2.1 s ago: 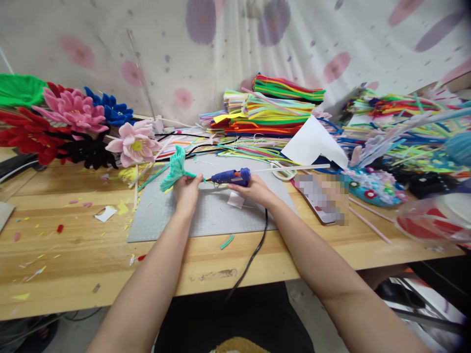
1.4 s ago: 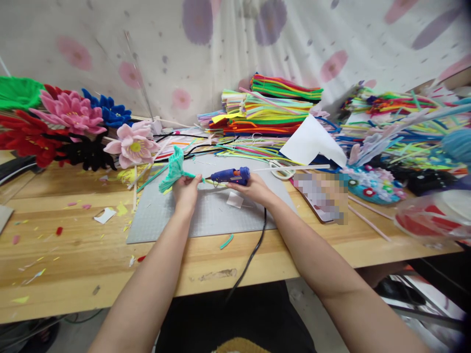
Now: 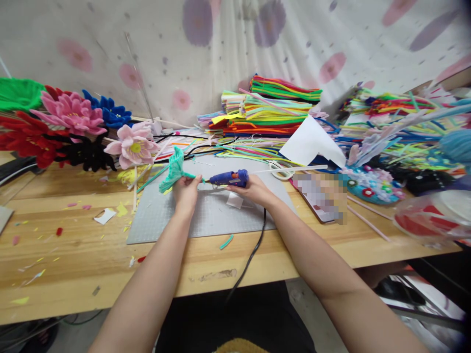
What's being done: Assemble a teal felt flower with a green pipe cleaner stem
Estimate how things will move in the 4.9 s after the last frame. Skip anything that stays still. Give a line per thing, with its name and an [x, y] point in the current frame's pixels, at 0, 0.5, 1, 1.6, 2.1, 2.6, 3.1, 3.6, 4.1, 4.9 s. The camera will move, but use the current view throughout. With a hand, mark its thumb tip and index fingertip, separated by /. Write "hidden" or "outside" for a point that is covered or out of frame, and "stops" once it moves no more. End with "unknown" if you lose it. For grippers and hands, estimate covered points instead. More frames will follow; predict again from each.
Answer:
teal flower with stem: [176, 171] [173, 171] [171, 171] [174, 170] [184, 165] [184, 164] [184, 163] [186, 164] [183, 166] [167, 167]
blue hot glue gun: [230, 178] [249, 164] [256, 168] stops
left hand: [201, 174]/[198, 178] [200, 173]/[198, 178] [199, 172]/[197, 177] [201, 173]/[199, 177] [207, 177]/[204, 180] [209, 175]/[204, 177] [207, 175]/[202, 175] [208, 176]/[204, 177] [209, 176]/[205, 175] [192, 170]/[188, 179]
right hand: [227, 188]/[226, 182] [241, 172]/[244, 171] [252, 185]/[265, 180] [207, 178]/[210, 175] [209, 179]/[214, 180] [211, 178]/[221, 174] [211, 180]/[215, 178] [211, 187]/[212, 188] [211, 185]/[213, 187] [218, 176]/[220, 185]

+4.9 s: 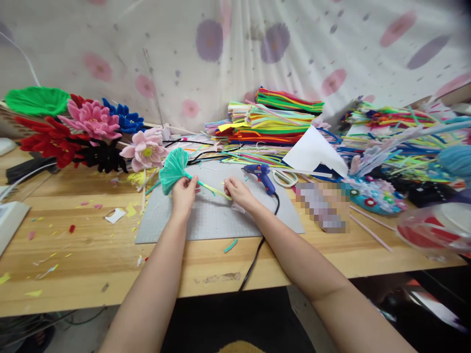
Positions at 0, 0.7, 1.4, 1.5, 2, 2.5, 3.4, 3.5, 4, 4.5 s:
teal flower with stem: [177, 171] [183, 171] [181, 168] [181, 168] [181, 166] [182, 166] [182, 165] [180, 167] [172, 170] [154, 170]
left hand: [200, 174]/[195, 183] [205, 175]/[203, 181] [202, 179]/[199, 178] [202, 178]/[199, 178] [202, 178]/[200, 177] [201, 178]/[200, 177] [201, 179]/[199, 179] [200, 179]/[198, 180] [196, 177]/[195, 178] [177, 174]/[176, 179]
right hand: [224, 181]/[225, 189] [210, 191]/[212, 197] [208, 185]/[203, 185] [206, 185]/[202, 186] [205, 185]/[203, 186] [205, 184]/[202, 186] [203, 185]/[202, 189] [204, 184]/[203, 187] [211, 166]/[218, 176] [214, 172]/[219, 179]

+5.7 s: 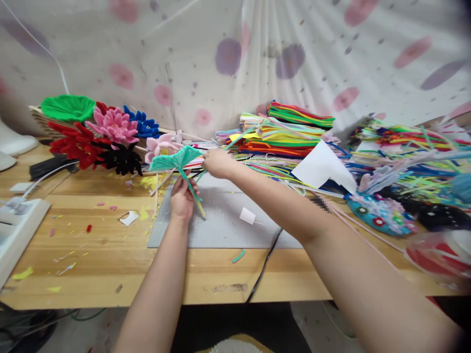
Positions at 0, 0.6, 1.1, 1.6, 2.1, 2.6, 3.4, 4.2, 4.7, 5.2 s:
teal flower with stem: [178, 162] [192, 166] [190, 166] [207, 169] [207, 169] [210, 169] [214, 171] stops
blue hot glue gun: [270, 186] [270, 186] [270, 186] [270, 186] [270, 186] [267, 183] [250, 195] stops
long teal-green pipe cleaner: [200, 176] [249, 193] [276, 225] [274, 216] [256, 230] stops
left hand: [189, 178]/[189, 173] [204, 185]/[202, 180] [200, 181]/[199, 179] [215, 187]/[215, 182] [215, 185]/[215, 180] [217, 186]/[218, 181] [222, 189]/[222, 187] stops
right hand: [205, 167]/[206, 169] [218, 202]/[218, 193] [221, 198]/[219, 195] [236, 195]/[234, 196] [262, 204]/[271, 210] [262, 190]/[267, 188] [246, 205]/[252, 207] [246, 206]/[251, 207] [246, 208]/[246, 206] [244, 206]/[244, 203]

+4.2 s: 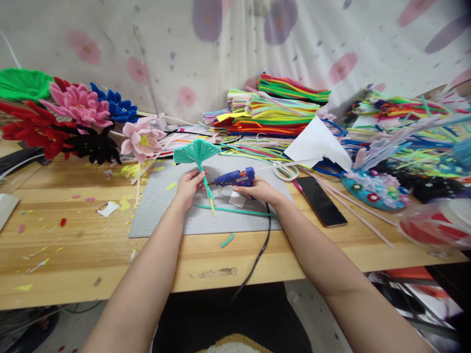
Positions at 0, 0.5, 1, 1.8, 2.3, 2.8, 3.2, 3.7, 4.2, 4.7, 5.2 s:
teal flower with stem: [198, 154] [198, 155] [198, 154] [199, 154] [201, 154] [200, 154] [196, 153] [192, 154] [198, 153] [206, 155] [213, 157]
blue hot glue gun: [236, 178] [235, 180] [235, 179] [235, 180] [236, 179] [238, 178] [247, 164] stops
long teal-green pipe cleaner: [235, 211] [235, 211] [235, 211] [235, 211] [235, 211] [235, 211] [235, 211] [235, 211] [257, 191] [255, 186] [253, 185]
right hand: [233, 189]/[240, 190] [233, 191]/[234, 190] [231, 190]/[232, 187] [233, 192]/[235, 191] [233, 191]/[234, 189] [235, 189]/[237, 188] [242, 171]/[245, 171] [238, 196]/[243, 196] [227, 184]/[226, 184] [213, 187]/[213, 186] [211, 187]/[212, 186]

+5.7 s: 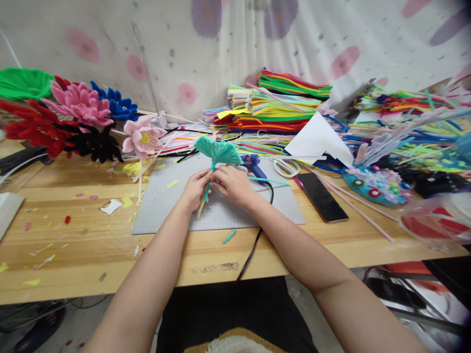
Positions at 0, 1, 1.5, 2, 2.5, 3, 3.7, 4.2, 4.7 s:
teal flower with stem: [216, 154] [222, 151] [219, 144] [189, 129] [179, 98] [216, 122] [170, 120] [190, 115] [206, 135]
long teal-green pipe cleaner: [254, 179] [257, 182] [253, 175] [252, 170] [219, 143] [175, 152] [205, 155] [187, 162] [131, 183]
left hand: [216, 173]/[217, 172] [210, 169]/[217, 172] [213, 176]/[214, 182] [196, 169]/[194, 172] [201, 147]/[202, 151] [213, 166]/[216, 173] [192, 163]/[188, 166] [204, 159]/[209, 158] [204, 175]/[204, 173]
right hand: [212, 183]/[212, 181] [214, 178]/[211, 172] [213, 172]/[209, 166] [219, 168]/[216, 171] [215, 152]/[209, 148] [190, 156]/[190, 158] [211, 157]/[211, 161] [198, 167]/[196, 175] [178, 192]/[182, 185]

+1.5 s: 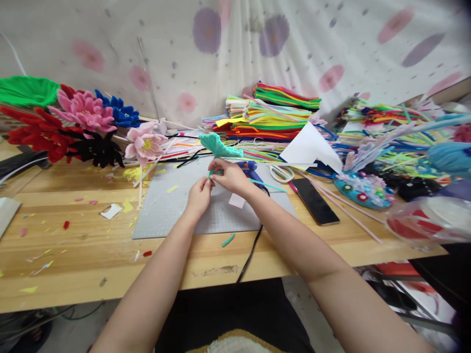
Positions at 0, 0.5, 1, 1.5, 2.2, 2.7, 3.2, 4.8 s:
teal flower with stem: [219, 151] [191, 137] [184, 109] [216, 131] [174, 129] [193, 124] [207, 143] [200, 147]
long teal-green pipe cleaner: [252, 180] [250, 178] [221, 156] [183, 163] [208, 166] [192, 172] [148, 188] [159, 106]
left hand: [213, 181]/[214, 187] [197, 175]/[195, 177] [203, 154]/[204, 157] [213, 171]/[216, 179] [194, 169]/[190, 172] [206, 165]/[210, 164] [204, 181]/[205, 178] [200, 182]/[200, 186]
right hand: [212, 177]/[209, 172] [218, 174]/[216, 176] [215, 159]/[210, 155] [192, 163]/[191, 164] [211, 163]/[211, 167] [199, 172]/[196, 181] [180, 196]/[184, 190] [184, 172]/[179, 175]

